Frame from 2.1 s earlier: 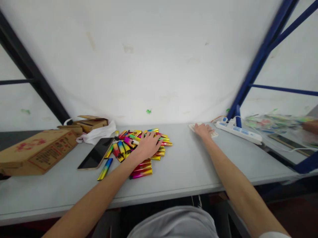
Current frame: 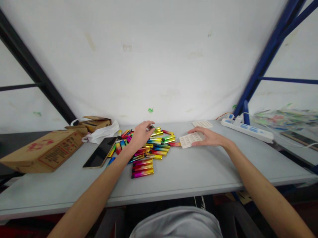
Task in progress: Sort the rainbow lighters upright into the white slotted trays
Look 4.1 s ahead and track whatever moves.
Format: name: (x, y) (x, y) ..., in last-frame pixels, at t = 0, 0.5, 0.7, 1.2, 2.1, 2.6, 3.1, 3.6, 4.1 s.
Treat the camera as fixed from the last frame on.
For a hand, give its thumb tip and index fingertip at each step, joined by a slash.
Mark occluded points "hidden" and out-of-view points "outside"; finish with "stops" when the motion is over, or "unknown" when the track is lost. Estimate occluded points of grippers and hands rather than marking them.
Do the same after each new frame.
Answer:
white slotted tray: (191, 139) (192, 143) (182, 143) (180, 142) (180, 143) (176, 142) stops
green-yellow lighter: (151, 128) (151, 130) (156, 132) (162, 136) (164, 136) (184, 131) stops
left hand: (155, 129)/(156, 125) (154, 122)/(153, 122) (158, 123)/(157, 125) (163, 127)/(169, 135) (168, 131)/(167, 135) (187, 131)/(184, 129) (187, 133)/(187, 131) (159, 138)/(159, 138) (156, 141)/(158, 139)
right hand: (192, 145)/(188, 135) (194, 151)/(189, 138) (182, 151)/(178, 138) (188, 152)/(183, 133) (191, 151)/(187, 137) (187, 149)/(185, 138) stops

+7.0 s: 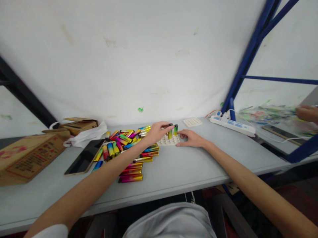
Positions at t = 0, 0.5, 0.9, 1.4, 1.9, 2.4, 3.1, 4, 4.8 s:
gold lighter: hidden hidden hidden (148, 129) (146, 123) (159, 135) (155, 133) (153, 133) (163, 131)
left hand: (174, 127)/(174, 130) (180, 132)/(180, 132) (178, 132)/(180, 128) (152, 132)/(152, 133) (148, 126)/(149, 126) (165, 130)/(160, 132) (157, 124)/(157, 137) (158, 132)/(152, 139) (172, 129)/(170, 134)

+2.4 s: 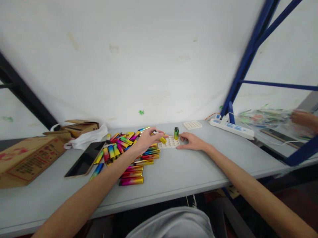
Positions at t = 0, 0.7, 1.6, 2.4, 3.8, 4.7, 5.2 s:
gold lighter: (160, 138) (155, 136) (153, 136) (163, 134) (177, 135) stops
red-gold lighter: (160, 133) (160, 133) (160, 133) (160, 133) (160, 133) (155, 127) (146, 131)
left hand: (165, 132)/(161, 134) (158, 127)/(158, 140) (158, 134)/(153, 142) (172, 132)/(170, 137) (163, 126)/(165, 124) (156, 122)/(153, 123) (148, 123)/(149, 134)

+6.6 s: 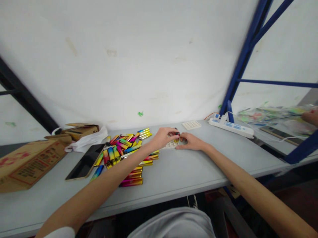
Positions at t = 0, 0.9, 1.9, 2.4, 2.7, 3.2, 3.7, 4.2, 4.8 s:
green-yellow lighter: (161, 137) (161, 137) (152, 134) (149, 136) (149, 135) (154, 136) (178, 140) stops
left hand: (180, 137)/(181, 136) (160, 130)/(162, 129) (155, 125)/(153, 127) (152, 129)/(151, 138) (151, 132)/(149, 139) (158, 129)/(158, 131) (179, 139)/(181, 136) (181, 140)/(183, 137) (153, 129)/(154, 129)

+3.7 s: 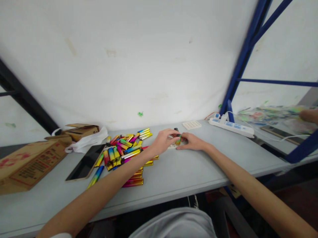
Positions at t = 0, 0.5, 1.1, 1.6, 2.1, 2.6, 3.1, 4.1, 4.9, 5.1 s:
blue-yellow lighter: (144, 131) (144, 131) (144, 130) (144, 130) (147, 128) (151, 133) (146, 136) (154, 135) (172, 133) (172, 133)
left hand: (180, 139)/(181, 136) (181, 140)/(183, 137) (153, 129)/(154, 129) (146, 132)/(146, 130) (152, 130)/(147, 129) (157, 136)/(155, 135) (153, 132)/(148, 142) (159, 134)/(157, 136) (173, 130)/(171, 129) (173, 132)/(172, 131)

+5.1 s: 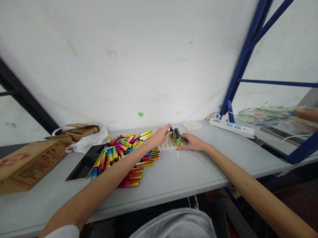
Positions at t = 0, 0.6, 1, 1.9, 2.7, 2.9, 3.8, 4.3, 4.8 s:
gold lighter: (146, 134) (146, 134) (143, 135) (150, 132) (151, 134) (151, 134) (173, 136) stops
left hand: (173, 132)/(172, 131) (147, 135)/(148, 135) (141, 138)/(141, 138) (157, 131)/(154, 133) unknown

